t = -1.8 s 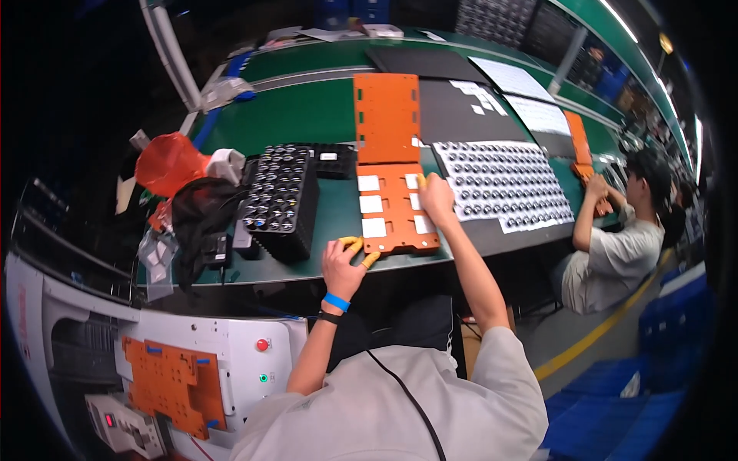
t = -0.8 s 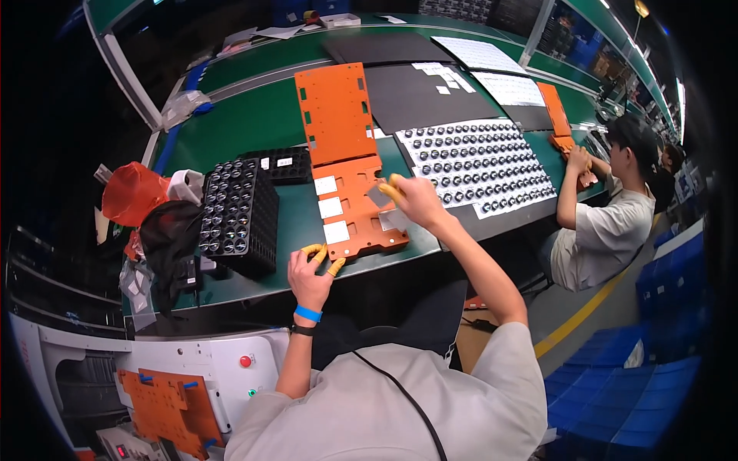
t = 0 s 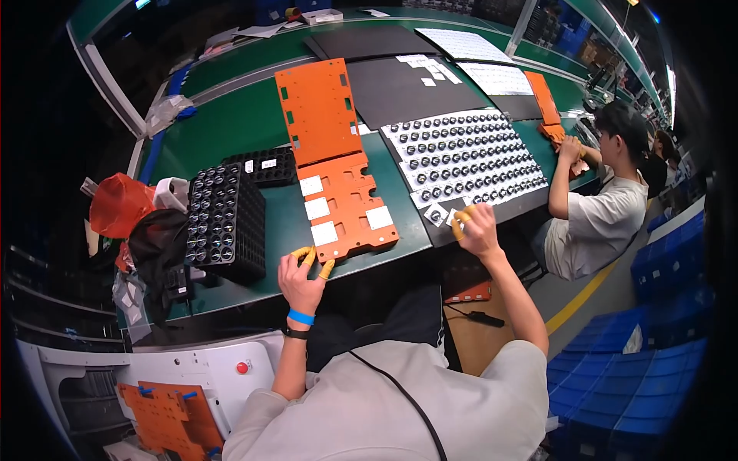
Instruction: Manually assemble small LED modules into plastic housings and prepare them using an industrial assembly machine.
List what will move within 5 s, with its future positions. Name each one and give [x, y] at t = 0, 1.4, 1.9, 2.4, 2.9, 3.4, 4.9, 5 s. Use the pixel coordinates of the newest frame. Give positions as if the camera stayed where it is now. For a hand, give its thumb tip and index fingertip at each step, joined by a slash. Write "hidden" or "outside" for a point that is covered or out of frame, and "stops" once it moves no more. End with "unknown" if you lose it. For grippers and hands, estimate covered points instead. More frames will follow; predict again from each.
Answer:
white LED module with lens: [436, 214] [436, 214] [436, 214] [441, 214] [447, 217] [455, 207] stops
white LED module with lens: [457, 218] [464, 205] [465, 204] hidden hidden hidden [467, 203] [467, 203]
right hand: [453, 220]/[458, 218] [466, 208]/[468, 198] [467, 206]/[468, 194] [439, 218]/[445, 211] [451, 221]/[453, 209] [456, 211]/[458, 199] [378, 212]/[392, 222] [379, 211]/[390, 219]

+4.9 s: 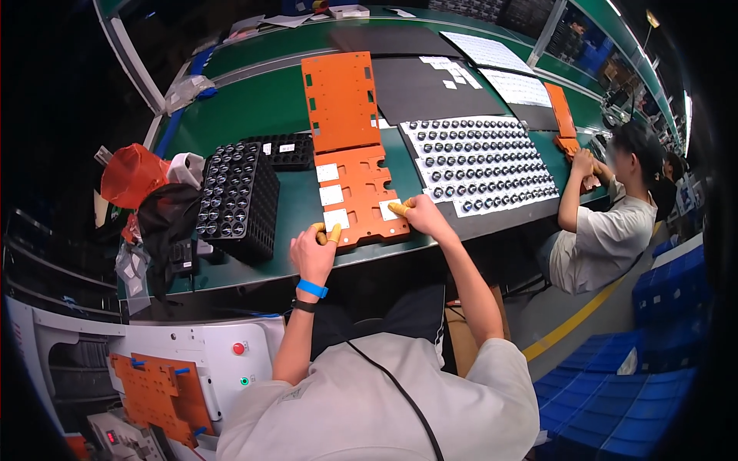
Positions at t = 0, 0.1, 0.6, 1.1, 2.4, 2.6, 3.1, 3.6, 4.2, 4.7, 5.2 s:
white LED module with lens: [391, 210] [391, 209] [457, 222] [450, 218] [455, 207] stops
white LED module with lens: [336, 219] [336, 219] [335, 219] [335, 220] [376, 247] [383, 251] [445, 213] stops
left hand: [336, 228]/[324, 229] [335, 228]/[324, 229] [335, 230]/[323, 230] [334, 230]/[322, 230] [367, 239]/[389, 244] [374, 243]/[396, 247] [363, 257]/[380, 250] [337, 254]/[355, 245] [335, 251]/[351, 242] [325, 191]/[313, 186] [320, 175]/[313, 180]
right hand: [390, 205]/[403, 217] [391, 204]/[401, 214] [460, 232]/[465, 214] [453, 222]/[459, 212] [391, 248]/[394, 230] [390, 258]/[394, 240] [441, 218]/[447, 209] [440, 213]/[448, 204] [440, 209]/[448, 201] [441, 212]/[446, 202] [458, 233]/[464, 225]

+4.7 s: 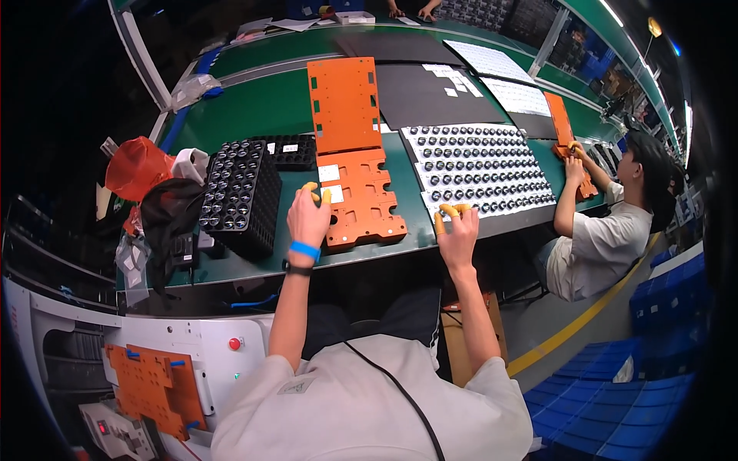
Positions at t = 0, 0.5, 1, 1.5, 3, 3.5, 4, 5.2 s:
white LED module with lens: [333, 194] [334, 194] [329, 193] [386, 252] [336, 231] [383, 236] [397, 252] [549, 214]
white LED module with lens: [329, 173] [329, 173] [327, 172] [419, 228] [551, 207] stops
left hand: [326, 192]/[314, 186] [321, 176]/[315, 181] [313, 173]/[309, 173] [399, 234]/[415, 237] [324, 206]/[340, 201] [380, 214]/[402, 212] [390, 213]/[403, 206] [307, 215]/[305, 202]
right hand: [439, 216]/[443, 206] [455, 237]/[461, 228] [452, 246]/[456, 238] [420, 238]/[432, 225] [554, 209]/[558, 207] [442, 227]/[453, 210] [397, 260]/[410, 242] [549, 214]/[554, 209]

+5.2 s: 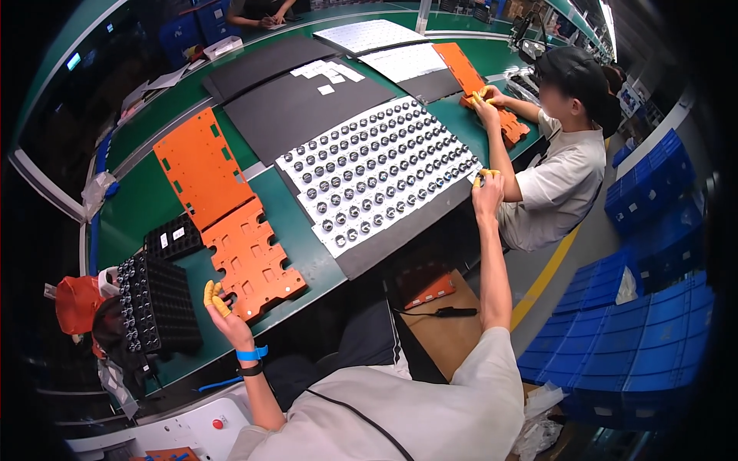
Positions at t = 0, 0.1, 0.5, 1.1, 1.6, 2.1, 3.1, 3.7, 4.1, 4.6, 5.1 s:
left hand: [214, 297]/[210, 282] [214, 297]/[211, 282] [216, 297]/[215, 282] [222, 293]/[220, 282] [236, 297]/[224, 279] [239, 291]/[227, 273] [273, 306]/[229, 279] [272, 321]/[229, 285] [270, 314]/[230, 279] stops
right hand: [478, 179]/[482, 171] [478, 178]/[483, 170] [478, 176]/[486, 161] [477, 172]/[484, 157] [385, 281]/[382, 268] [327, 309]/[332, 282] [341, 208]/[331, 206] [326, 100]/[330, 96] [344, 81]/[348, 80] [328, 77]/[345, 67] [333, 85]/[345, 76]

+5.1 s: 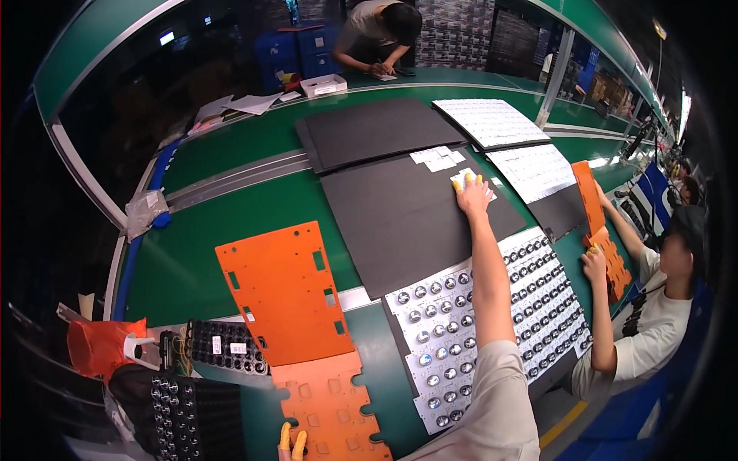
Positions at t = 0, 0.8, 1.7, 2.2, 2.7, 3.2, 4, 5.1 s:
bunch of small white square boards: [470, 184] [399, 219] [372, 233] [365, 229] [383, 218] [329, 428] [342, 410] [344, 411]
left hand: outside/[304, 432] outside/[297, 428] [338, 459]/[295, 428] [339, 458]/[295, 427] outside/[286, 437] [319, 372]/[350, 370] [341, 377]/[362, 370] [342, 376]/[364, 372]
right hand: [454, 184]/[468, 173] [379, 224]/[393, 203] [361, 226]/[365, 227] [351, 231]/[356, 228] [381, 218]/[384, 217] [331, 427]/[341, 410] [361, 256]/[359, 248] [357, 235]/[363, 227]

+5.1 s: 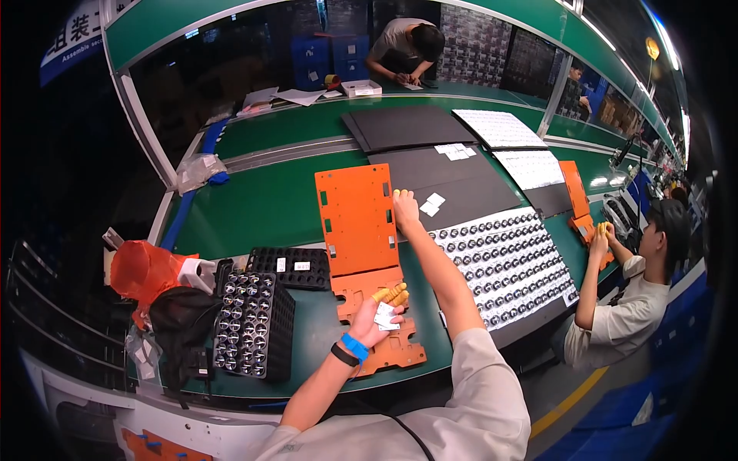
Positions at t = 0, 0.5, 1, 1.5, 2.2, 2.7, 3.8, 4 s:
small white square board: [436, 199] [436, 199] [436, 199] [436, 199] [436, 199] hidden [407, 202] [414, 193]
small white square board: [429, 209] [429, 209] [429, 209] [429, 209] [408, 206] [416, 190] hidden hidden
right hand: [392, 200]/[397, 195] [390, 212]/[393, 209] [418, 195]/[418, 188] [382, 317]/[381, 298] [392, 220]/[402, 210] [415, 193]/[419, 196] [413, 203]/[413, 197] [421, 190]/[416, 177]

